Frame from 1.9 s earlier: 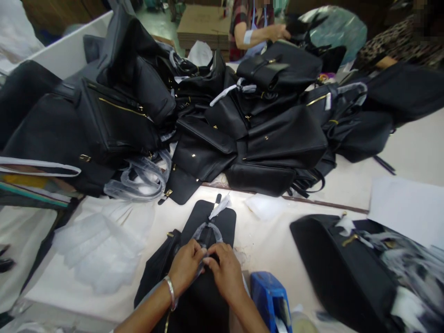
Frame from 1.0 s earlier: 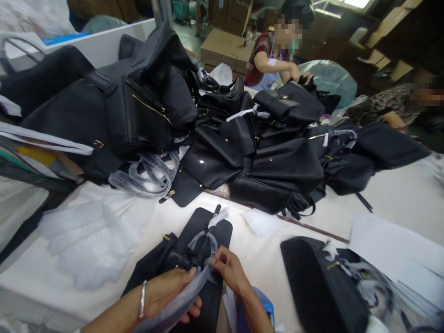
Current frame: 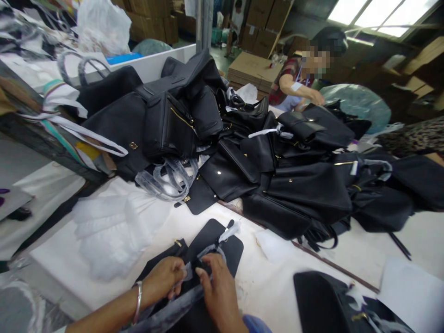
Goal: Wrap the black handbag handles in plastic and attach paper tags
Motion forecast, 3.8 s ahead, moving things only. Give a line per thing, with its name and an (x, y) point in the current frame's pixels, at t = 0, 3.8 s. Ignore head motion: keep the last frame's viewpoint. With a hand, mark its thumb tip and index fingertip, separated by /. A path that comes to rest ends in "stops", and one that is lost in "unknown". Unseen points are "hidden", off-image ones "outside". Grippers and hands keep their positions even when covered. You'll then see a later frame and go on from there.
black backpack with plastic-wrapped straps: (182, 294) (185, 315)
left hand: (189, 271)/(184, 279) (160, 297)/(167, 293)
right hand: (208, 273)/(204, 263) (219, 277)/(217, 274)

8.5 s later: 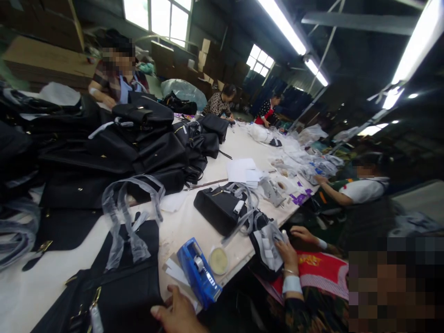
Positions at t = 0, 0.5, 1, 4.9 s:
black backpack with plastic-wrapped straps: (114, 298) (130, 294) (126, 286) (133, 217)

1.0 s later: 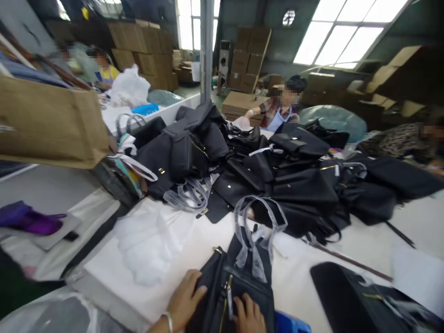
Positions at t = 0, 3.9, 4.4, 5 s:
black backpack with plastic-wrapped straps: (232, 294) (259, 239) stops
small white wrapping paper sheet: (285, 246) (287, 243) (329, 241) (273, 286)
right hand: (245, 314)/(235, 298) (309, 245)/(305, 245) (358, 264)/(349, 256) outside/(289, 316)

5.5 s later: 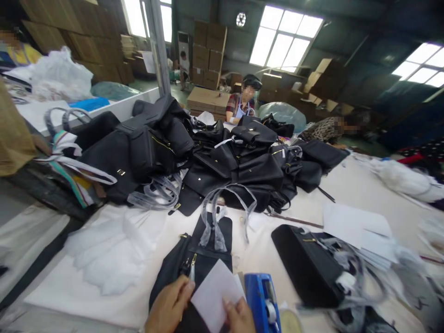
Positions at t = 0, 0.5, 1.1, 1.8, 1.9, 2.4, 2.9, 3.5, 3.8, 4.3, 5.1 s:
black backpack with plastic-wrapped straps: (193, 279) (197, 276) (201, 270) (200, 276) stops
small white wrapping paper sheet: (217, 295) (214, 277) (207, 274) (186, 283) (184, 286) (185, 284) (184, 282) (184, 281) (185, 282) (190, 280) (192, 276)
left hand: (194, 284)/(195, 295) (185, 277)/(184, 280) (196, 266)/(199, 271) (190, 269)/(192, 244) (185, 266)/(181, 240) (180, 278)/(185, 274) (184, 278)/(186, 269) (185, 276)/(188, 270) (186, 276)/(190, 270) (190, 279)/(197, 275) (198, 282)/(201, 278)
right hand: (225, 295)/(222, 288) (224, 274)/(224, 268) (212, 277)/(212, 267) (185, 290)/(185, 267) (186, 287)/(186, 265) (198, 277)/(197, 264) (199, 271)/(200, 263) (196, 270)/(192, 262) (202, 272)/(196, 263) (194, 266)/(197, 272) (200, 270)/(202, 274)

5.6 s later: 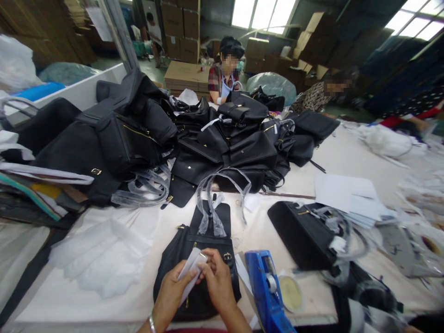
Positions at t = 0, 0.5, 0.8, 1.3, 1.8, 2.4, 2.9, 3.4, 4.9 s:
small white wrapping paper sheet: (191, 271) (196, 272) (197, 274) (198, 274) (195, 277) (196, 278) (197, 274) (198, 274) (202, 272)
left hand: (197, 268)/(200, 265) (201, 268)/(201, 271) (203, 267)/(200, 272) (203, 269)/(202, 277) (194, 271)/(194, 283) (203, 270)/(208, 273) (203, 268)/(208, 269) (205, 271)/(203, 274) (200, 273)/(204, 268)
right hand: (203, 264)/(202, 255) (207, 260)/(207, 261) (211, 257)/(209, 264) (210, 261)/(210, 264) (207, 260)/(207, 264) (209, 264)/(210, 265) (212, 264)/(211, 264) (209, 264)/(205, 265) (208, 263)/(209, 265)

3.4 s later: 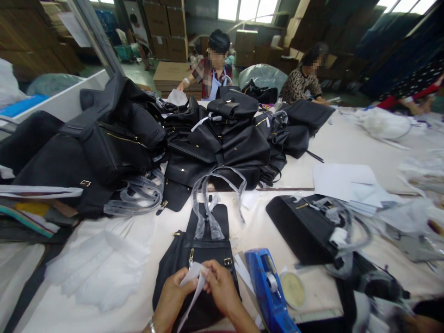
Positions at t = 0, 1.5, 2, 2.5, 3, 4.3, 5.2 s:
small white wrapping paper sheet: (193, 282) (198, 279) (202, 271) (200, 276) (194, 292) (195, 300) (195, 291)
strip of clear tape: hidden hidden hidden hidden hidden (289, 316) outside
left hand: (200, 279)/(199, 282) (195, 280)/(200, 275) (188, 288)/(199, 271) (180, 298)/(197, 276) (181, 313)/(193, 297) (208, 296)/(205, 295) (203, 291)/(203, 286)
right hand: (204, 270)/(201, 272) (203, 270)/(205, 271) (205, 274)/(203, 268) (203, 270)/(204, 269) (207, 273)/(207, 273) (297, 327)/(294, 330) outside

